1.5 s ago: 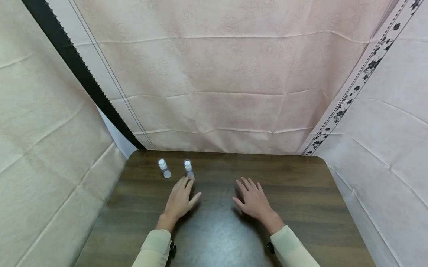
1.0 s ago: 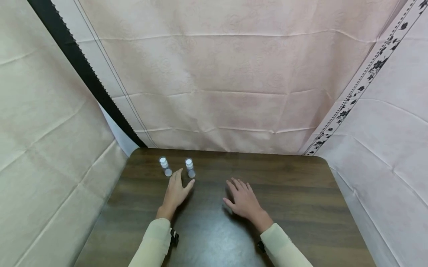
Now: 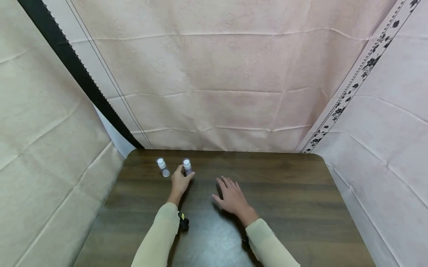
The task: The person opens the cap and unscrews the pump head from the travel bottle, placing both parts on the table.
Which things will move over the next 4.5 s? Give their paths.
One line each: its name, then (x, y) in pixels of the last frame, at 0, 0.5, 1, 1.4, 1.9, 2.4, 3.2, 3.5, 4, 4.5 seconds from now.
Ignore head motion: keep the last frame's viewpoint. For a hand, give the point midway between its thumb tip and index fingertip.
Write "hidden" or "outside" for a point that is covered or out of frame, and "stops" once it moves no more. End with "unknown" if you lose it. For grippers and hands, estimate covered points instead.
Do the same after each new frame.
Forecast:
small clear travel bottle: (189, 171) (189, 171) (194, 174) (201, 175) (210, 183) (218, 186) (224, 186) (225, 187) (226, 187) (227, 190)
small transparent cap: (187, 162) (188, 162) (197, 164) (205, 166) (218, 172) (230, 178) (239, 185) (241, 186) (242, 186) (244, 189)
white pump head: (187, 165) (189, 165) (196, 167) (203, 169) (216, 175) (226, 180) (234, 185) (235, 186) (236, 186) (238, 189)
left hand: (188, 169) (189, 169) (196, 171) (202, 174) (213, 180) (221, 184) (223, 185) (224, 186) (225, 187) (227, 189)

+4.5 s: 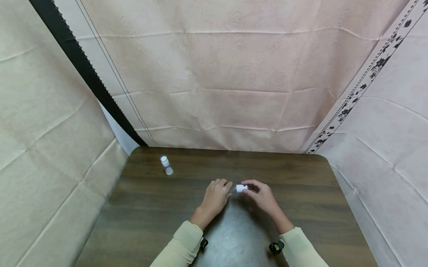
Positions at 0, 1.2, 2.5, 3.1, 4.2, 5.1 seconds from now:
small clear travel bottle: (231, 189) (223, 189) (222, 192) (221, 192) (228, 192) (235, 195)
small transparent cap: (248, 188) (255, 177) (245, 175) hidden (248, 174) (248, 174)
white pump head: (241, 188) (232, 187) (231, 190) (230, 189) (238, 191) (243, 195)
left hand: (230, 188) (221, 189) (220, 191) (220, 191) (227, 192) (232, 194)
right hand: (241, 187) (249, 178) (242, 176) (244, 172) (248, 186) (242, 192)

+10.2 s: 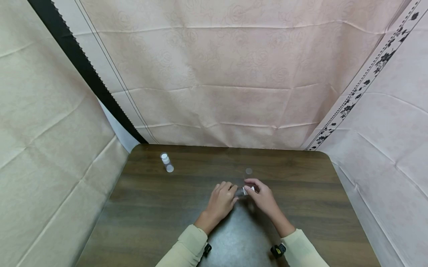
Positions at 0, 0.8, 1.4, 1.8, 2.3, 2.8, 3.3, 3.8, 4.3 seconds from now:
white pump head: (247, 190) (247, 188) (247, 188) (247, 189) (248, 187) (249, 185) (247, 183) (259, 174) (264, 171)
right hand: (242, 184) (241, 187) (244, 182) (244, 187) (244, 186) (247, 184) (245, 182) (257, 173) (261, 171)

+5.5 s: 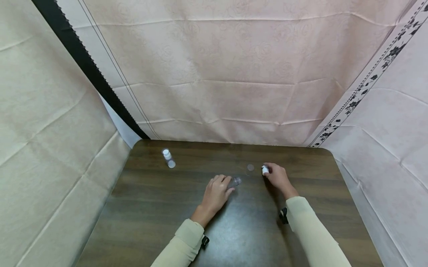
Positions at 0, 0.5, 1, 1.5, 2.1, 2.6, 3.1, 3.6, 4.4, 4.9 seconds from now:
small clear travel bottle: (233, 184) (232, 183) (230, 177) (226, 171) (229, 165) (232, 164) stops
left hand: (231, 184) (230, 182) (228, 178) (226, 170) (231, 164) (233, 164) (232, 164) (231, 162) (208, 160) (183, 165)
right hand: (262, 168) (262, 168) (261, 169) (264, 169) (267, 173) (265, 178) (265, 178) (263, 173) (237, 169) (221, 175)

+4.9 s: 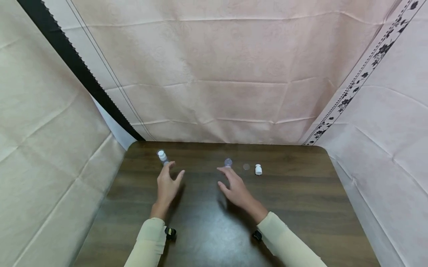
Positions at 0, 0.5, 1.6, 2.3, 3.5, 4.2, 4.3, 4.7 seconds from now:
small clear travel bottle with white pump: (164, 159) (164, 159) (164, 159) (165, 159) (193, 163) (218, 169) (222, 171) (230, 177)
left hand: (178, 166) (162, 167) (163, 161) (166, 160) (193, 164) (214, 170) (216, 172) (225, 177)
right hand: (216, 175) (209, 177) (208, 179) (214, 176) (236, 171) (240, 171) stops

